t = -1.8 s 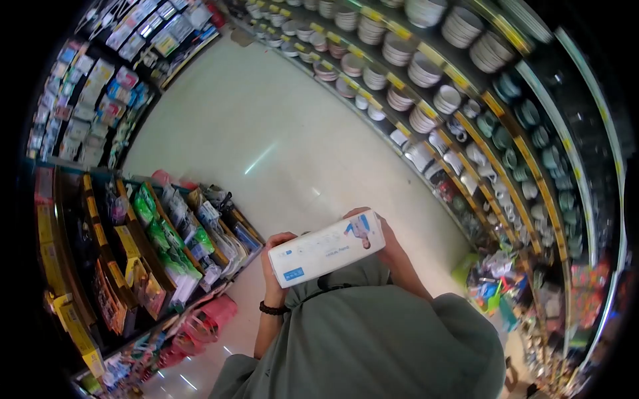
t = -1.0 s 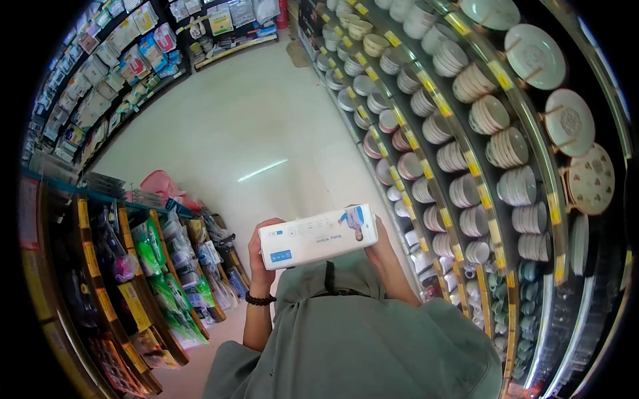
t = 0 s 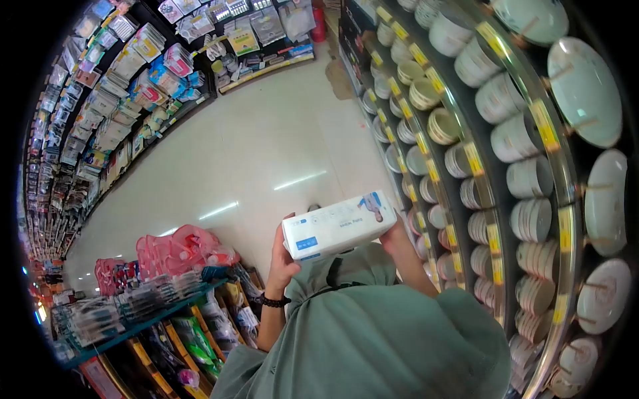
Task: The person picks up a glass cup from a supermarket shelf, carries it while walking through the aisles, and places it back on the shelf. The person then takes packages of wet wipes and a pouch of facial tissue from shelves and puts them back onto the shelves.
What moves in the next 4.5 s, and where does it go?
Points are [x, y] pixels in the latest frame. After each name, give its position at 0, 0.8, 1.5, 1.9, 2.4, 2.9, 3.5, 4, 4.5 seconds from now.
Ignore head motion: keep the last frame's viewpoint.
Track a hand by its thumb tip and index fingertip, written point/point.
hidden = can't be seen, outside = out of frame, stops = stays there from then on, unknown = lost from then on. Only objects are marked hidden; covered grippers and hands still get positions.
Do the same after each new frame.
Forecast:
white and blue wet wipes pack: [339, 226] [263, 55] outside outside outside outside outside hidden hidden
left hand: [301, 262]/[292, 217] [237, 65]/[242, 66] outside outside outside outside outside [282, 25]/[288, 30] [298, 89]/[304, 100]
right hand: [380, 206]/[370, 200] [304, 45]/[295, 49] outside outside outside outside outside [277, 28]/[281, 27] [266, 111]/[272, 111]

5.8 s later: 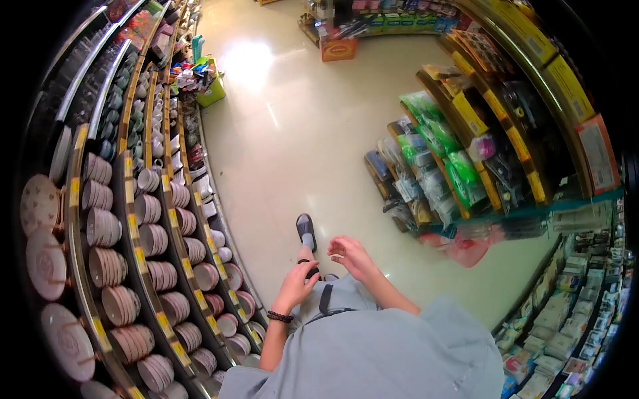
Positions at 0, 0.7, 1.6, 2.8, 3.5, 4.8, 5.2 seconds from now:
cream facial tissue pouch: hidden hidden hidden hidden hidden [473, 22] [452, 18]
left hand: [318, 275]/[317, 263] [242, 58]/[256, 55] unknown
right hand: [339, 238]/[334, 242] [354, 58]/[340, 51] unknown

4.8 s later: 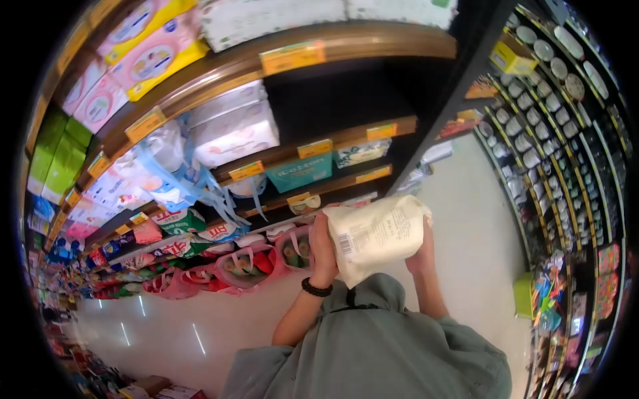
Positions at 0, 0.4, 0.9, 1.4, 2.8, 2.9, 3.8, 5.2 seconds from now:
cream facial tissue pouch: [377, 235] [437, 239] [517, 246] [544, 224] [554, 110] [550, 104] [503, 49] outside
left hand: [321, 212]/[340, 207] [387, 224]/[398, 219] [478, 220]/[484, 223] [526, 204]/[521, 212] [546, 118]/[547, 110] [542, 112]/[543, 104] [503, 56]/[494, 52] [435, 5]/[427, 3]
right hand: [420, 217]/[408, 207] [461, 234]/[456, 227] [518, 254]/[524, 242] [549, 234]/[548, 232] [552, 109]/[549, 108] [548, 103]/[545, 101] [505, 53]/[501, 51] [433, 1]/[432, 0]

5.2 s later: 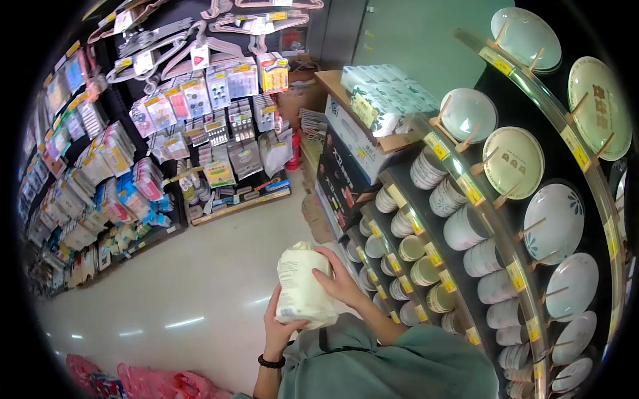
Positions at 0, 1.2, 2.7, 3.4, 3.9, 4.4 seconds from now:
cream facial tissue pouch: [306, 286] [373, 55] [413, 60] hidden hidden hidden
left hand: [311, 322]/[286, 287] [360, 81]/[365, 67] [340, 101]/[356, 105] [325, 277]/[332, 288] [385, 373]/[387, 380] outside
right hand: [315, 274]/[316, 251] [367, 84]/[392, 74] [333, 133]/[339, 134] [323, 279]/[328, 282] [369, 370]/[369, 371] outside

